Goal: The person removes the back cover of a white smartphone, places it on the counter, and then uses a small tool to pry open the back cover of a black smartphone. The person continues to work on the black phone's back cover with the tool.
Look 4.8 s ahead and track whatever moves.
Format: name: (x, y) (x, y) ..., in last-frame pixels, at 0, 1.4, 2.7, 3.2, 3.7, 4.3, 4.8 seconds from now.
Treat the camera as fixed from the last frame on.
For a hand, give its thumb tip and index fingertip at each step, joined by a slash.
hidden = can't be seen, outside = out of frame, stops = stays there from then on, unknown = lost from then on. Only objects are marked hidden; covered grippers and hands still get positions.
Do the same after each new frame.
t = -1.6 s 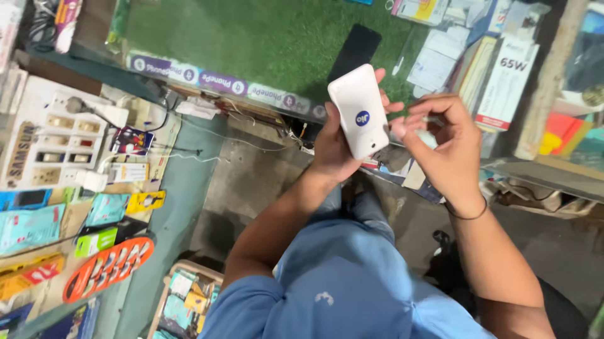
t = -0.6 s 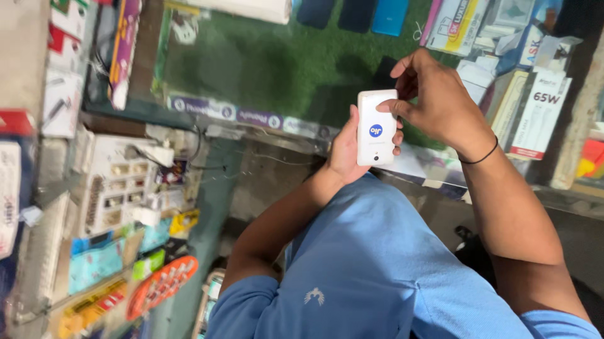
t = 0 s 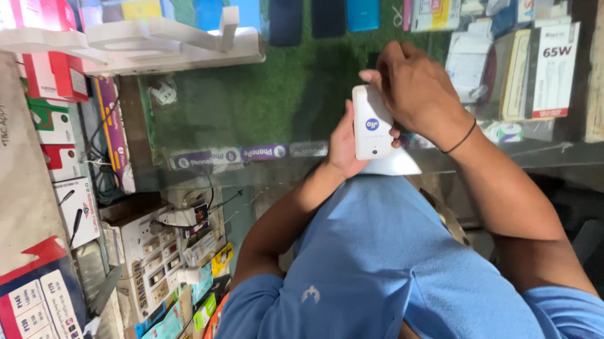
black smartphone body: (374, 122) (388, 118) (362, 107) (360, 111) stops
white phone back cover: (374, 122) (387, 119) (363, 107) (360, 111) (359, 111) (364, 113) (364, 113)
left hand: (345, 101)/(385, 101) (358, 95)/(415, 89) (333, 94)/(374, 86) (330, 98)/(365, 87) (330, 98)/(362, 79) (337, 97)/(367, 78) (337, 98)/(368, 79)
right hand: (366, 75)/(387, 65) outside (365, 92)/(376, 57) (345, 71)/(363, 51) (344, 57)/(358, 49) (346, 54)/(366, 61) (348, 55)/(368, 62)

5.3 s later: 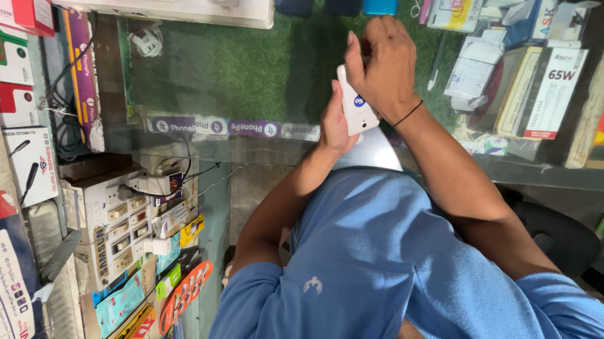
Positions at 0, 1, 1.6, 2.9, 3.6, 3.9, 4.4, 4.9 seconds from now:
black smartphone body: (357, 102) (359, 103) (344, 88) (351, 79) (371, 102) (372, 107) stops
white phone back cover: (357, 102) (355, 105) (385, 97) (377, 107) (377, 107) hidden hidden hidden
left hand: (332, 84)/(363, 69) (341, 83)/(366, 74) (314, 74)/(358, 61) (306, 96)/(326, 74) (362, 129)/(360, 93) (361, 135)/(364, 102) (363, 139)/(365, 106) (363, 151)/(366, 102)
right hand: (352, 38)/(369, 47) (336, 60)/(354, 56) (423, 43)/(438, 63) (379, 63)/(385, 42) (388, 69)/(375, 53) (396, 82)/(379, 61) (399, 95)/(380, 63) (401, 97)/(380, 61)

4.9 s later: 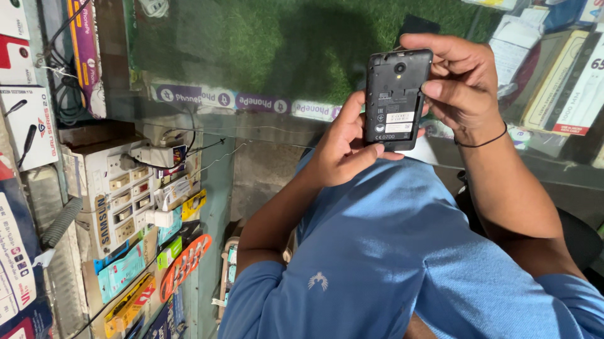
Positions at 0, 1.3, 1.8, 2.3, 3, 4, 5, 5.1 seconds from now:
black smartphone body: (396, 100) (395, 99) (394, 99) (394, 99) (393, 99) (386, 98) (350, 79) (350, 79)
left hand: (380, 144)/(390, 90) (377, 145)/(385, 92) (376, 144)/(387, 93) (376, 144)/(386, 94) (377, 146)/(385, 93) (372, 141)/(379, 89) (346, 106)/(345, 75) (345, 106)/(344, 76)
right hand: (429, 88)/(411, 46) (414, 101)/(407, 48) (412, 100)/(407, 47) (412, 100)/(406, 47) (411, 101)/(405, 48) (419, 95)/(413, 38) (387, 97)/(405, 68) (387, 99)/(404, 74)

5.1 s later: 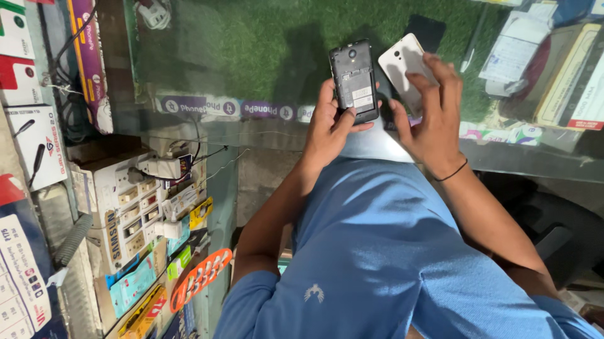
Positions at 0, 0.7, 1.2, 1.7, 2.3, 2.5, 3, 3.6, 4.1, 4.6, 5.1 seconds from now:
black smartphone body: (355, 82) (368, 88) stops
white phone back cover: (406, 70) (434, 68) stops
left hand: (351, 110)/(349, 79) (351, 101)/(338, 65) (342, 68)/(347, 47) (342, 69)/(345, 49) (348, 74)/(343, 46) (350, 77)/(346, 49) (354, 77)/(352, 48) (356, 75)/(354, 47) (356, 75)/(354, 47) (358, 79)/(352, 53) (356, 84)/(350, 57)
right hand: (395, 101)/(412, 75) (362, 130)/(392, 102) (364, 128)/(390, 103) (361, 130)/(380, 98) (412, 175)/(414, 169) (419, 135)/(421, 125) (395, 90)/(401, 85) (398, 91)/(401, 88) (412, 93)/(411, 90) (480, 103)/(471, 92) (603, 265)/(589, 237)

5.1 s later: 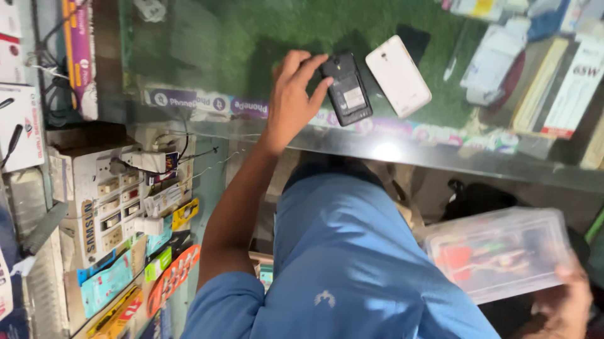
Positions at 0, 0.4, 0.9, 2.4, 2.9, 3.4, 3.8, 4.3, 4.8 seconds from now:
black smartphone body: (346, 89) (346, 89) (346, 89) (346, 89) (346, 89) (346, 89) (346, 89) (354, 94) (354, 99)
clear plastic tool box: (498, 254) (518, 83) (531, 43) (496, 34) stops
small blue screwdriver: hidden hidden hidden hidden hidden hidden (525, 27) (371, 45) (346, 55)
right hand: (557, 265)/(546, 240) (590, 127)/(574, 110) (602, 92)/(599, 105) outside unknown

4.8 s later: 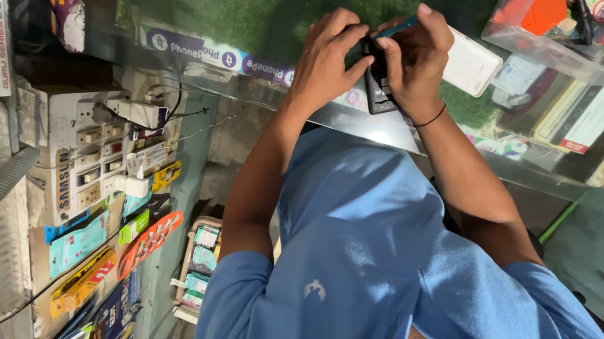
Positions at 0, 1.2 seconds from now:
small blue screwdriver: (396, 27) (368, 39)
right hand: (385, 39)/(423, 10) (362, 41)/(383, 28)

